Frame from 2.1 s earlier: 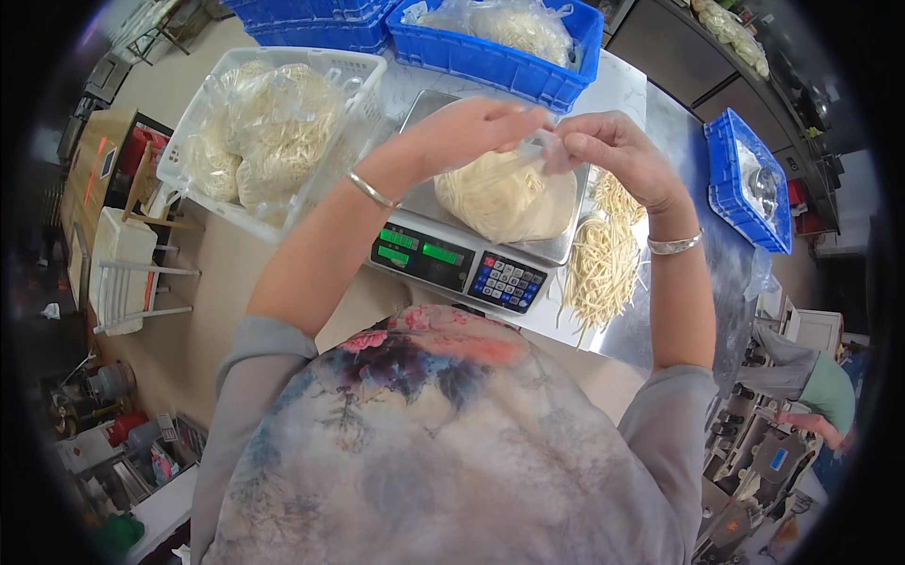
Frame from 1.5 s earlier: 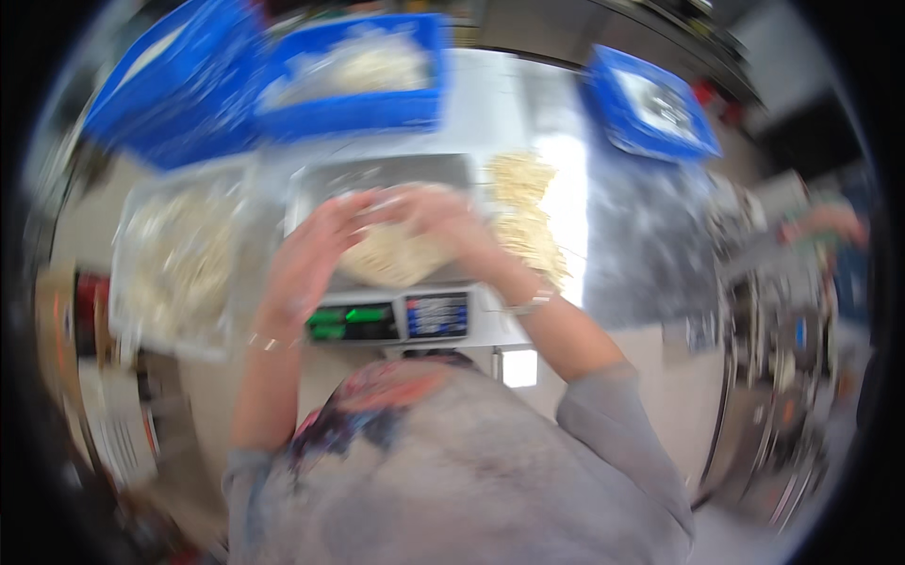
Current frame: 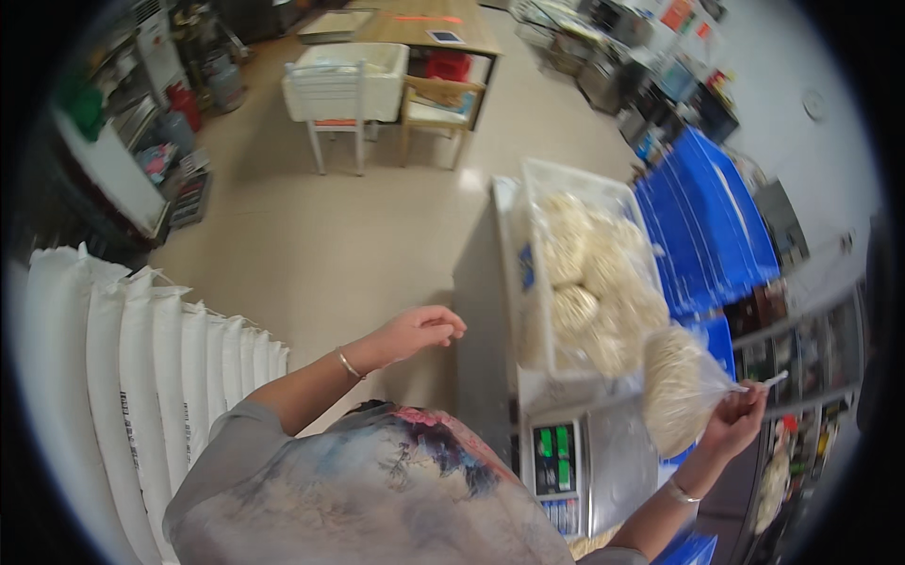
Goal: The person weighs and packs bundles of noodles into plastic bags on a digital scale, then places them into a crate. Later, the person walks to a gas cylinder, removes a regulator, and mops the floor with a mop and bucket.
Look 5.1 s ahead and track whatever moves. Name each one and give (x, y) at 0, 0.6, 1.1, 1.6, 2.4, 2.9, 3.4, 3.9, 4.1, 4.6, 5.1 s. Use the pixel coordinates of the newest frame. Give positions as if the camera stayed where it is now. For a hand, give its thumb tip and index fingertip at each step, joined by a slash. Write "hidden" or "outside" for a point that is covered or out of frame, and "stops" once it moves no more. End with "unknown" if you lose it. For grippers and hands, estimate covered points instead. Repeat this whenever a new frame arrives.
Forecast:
clear plastic bag of noodles: (682, 387) (568, 216) hidden hidden hidden hidden hidden hidden hidden hidden hidden
left hand: (455, 330)/(466, 334) (307, 204)/(317, 206) (239, 158)/(246, 159) (216, 100)/(219, 102) (212, 96)/(212, 98) (229, 63)/(228, 65) (257, 36)/(257, 38) (249, 36)/(248, 38) (243, 42)/(244, 42) (245, 26)/(245, 28) (252, 20)/(253, 22)
right hand: (764, 386)/(752, 398) (598, 187)/(603, 173) (315, 93)/(316, 92) (268, 74)/(268, 76) (268, 34)/(268, 35) (275, 10)/(275, 13) (296, 4)/(296, 7) outside (274, 0)/(273, 2) (257, 16)/(256, 19) (236, 39)/(233, 41)

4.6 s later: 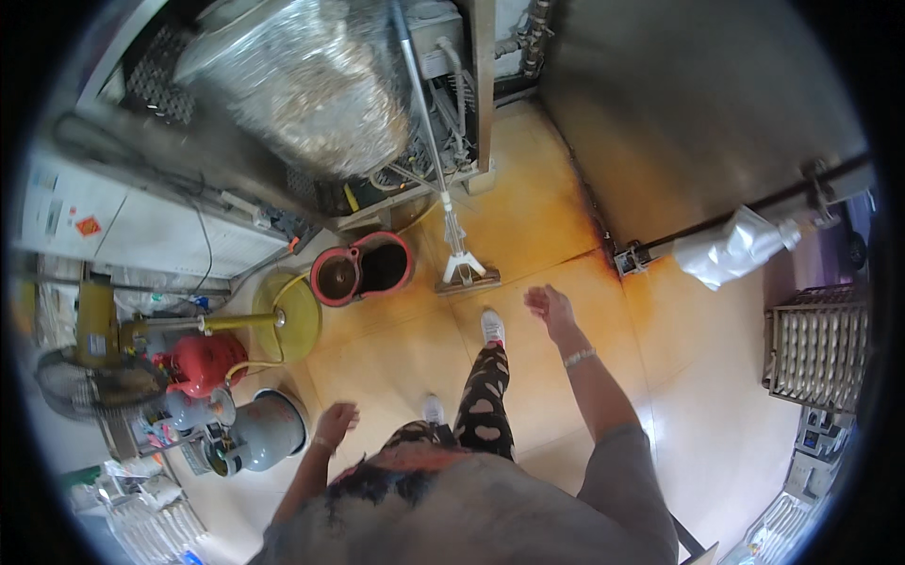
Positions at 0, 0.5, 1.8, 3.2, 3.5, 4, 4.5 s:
green gas cylinder valve knob: (219, 453) (219, 453) (219, 453) (234, 445) (238, 440) (229, 444) (227, 445)
left hand: (354, 410)/(357, 408) (382, 437)/(386, 436) (333, 455)/(337, 451) (277, 525)/(280, 521) (281, 530)/(284, 527) stops
right hand: (545, 284)/(531, 290) (503, 165)/(497, 154) (401, 357)/(399, 365) (239, 445)/(240, 444) (235, 438)/(243, 431) (237, 449)/(231, 436) (235, 449)/(228, 434)

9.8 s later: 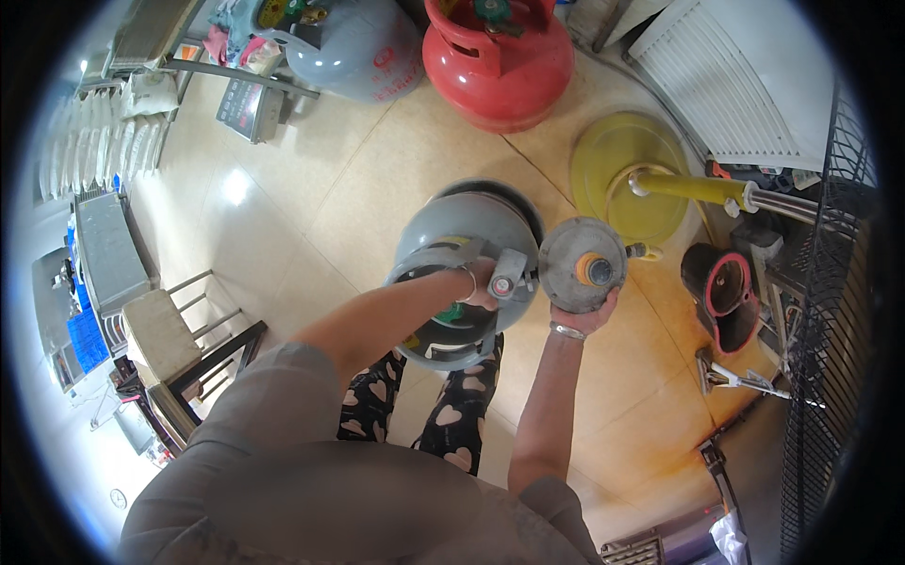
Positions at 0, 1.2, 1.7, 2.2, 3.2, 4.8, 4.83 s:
left hand: (491, 308)/(501, 285) (488, 311)/(504, 290) (488, 309)/(501, 285) (489, 307)/(501, 283) (494, 310)/(504, 281) (489, 282)/(489, 285) (489, 283)/(490, 286)

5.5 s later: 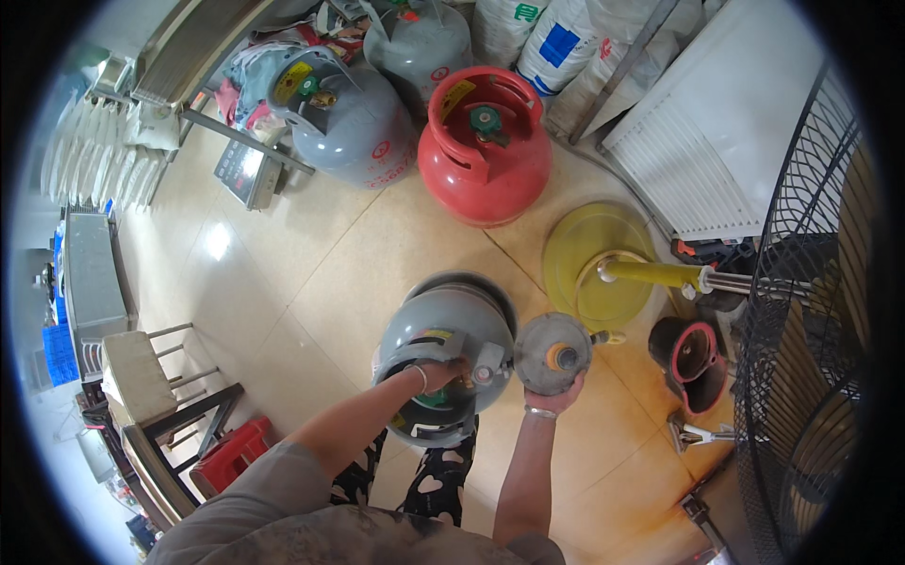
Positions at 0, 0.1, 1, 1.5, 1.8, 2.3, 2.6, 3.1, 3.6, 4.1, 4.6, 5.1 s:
left hand: (469, 371)/(467, 375) (468, 367)/(467, 373) (468, 383)/(462, 374) (475, 360)/(468, 365) (472, 374)/(467, 369) (471, 370)/(465, 367) (472, 365)/(469, 360) (469, 367)/(465, 367) (469, 361)/(462, 354) stops

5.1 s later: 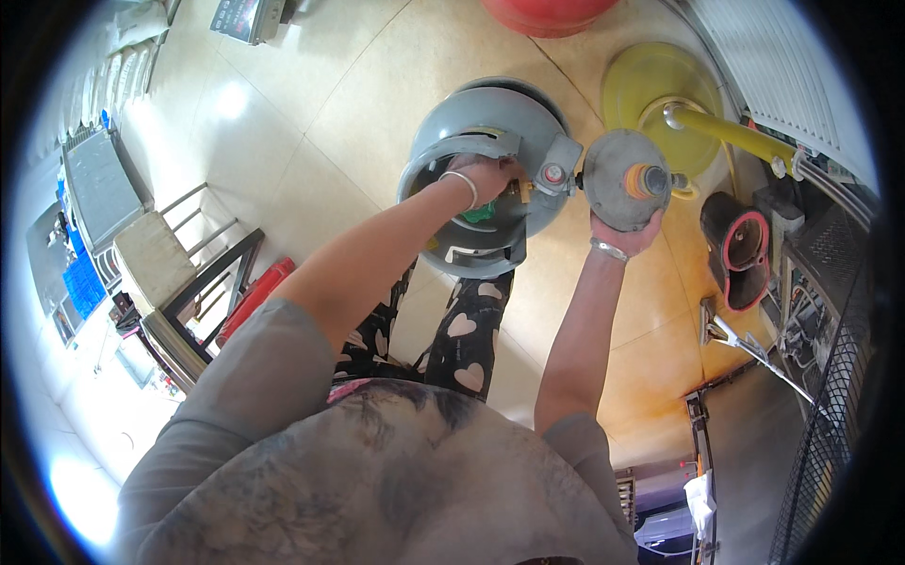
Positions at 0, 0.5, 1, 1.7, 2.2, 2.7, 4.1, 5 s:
grey gas regulator with orange ring: (624, 179) (624, 179) (624, 178) (624, 178) (625, 177) (625, 179) (627, 179) (657, 149)
left hand: (526, 186)/(519, 169) (516, 185)/(510, 160) (519, 176)/(515, 169) (523, 189)/(514, 179) (520, 172)/(514, 164) (527, 175)/(516, 166) (527, 183)/(514, 160) (413, 252)/(428, 205)
right hand: (661, 208)/(650, 178) (662, 208)/(652, 179) (664, 206)/(652, 177) (663, 206)/(652, 176) (662, 206)/(652, 175) (662, 206)/(653, 176) (666, 206)/(654, 175) (700, 186)/(688, 148)

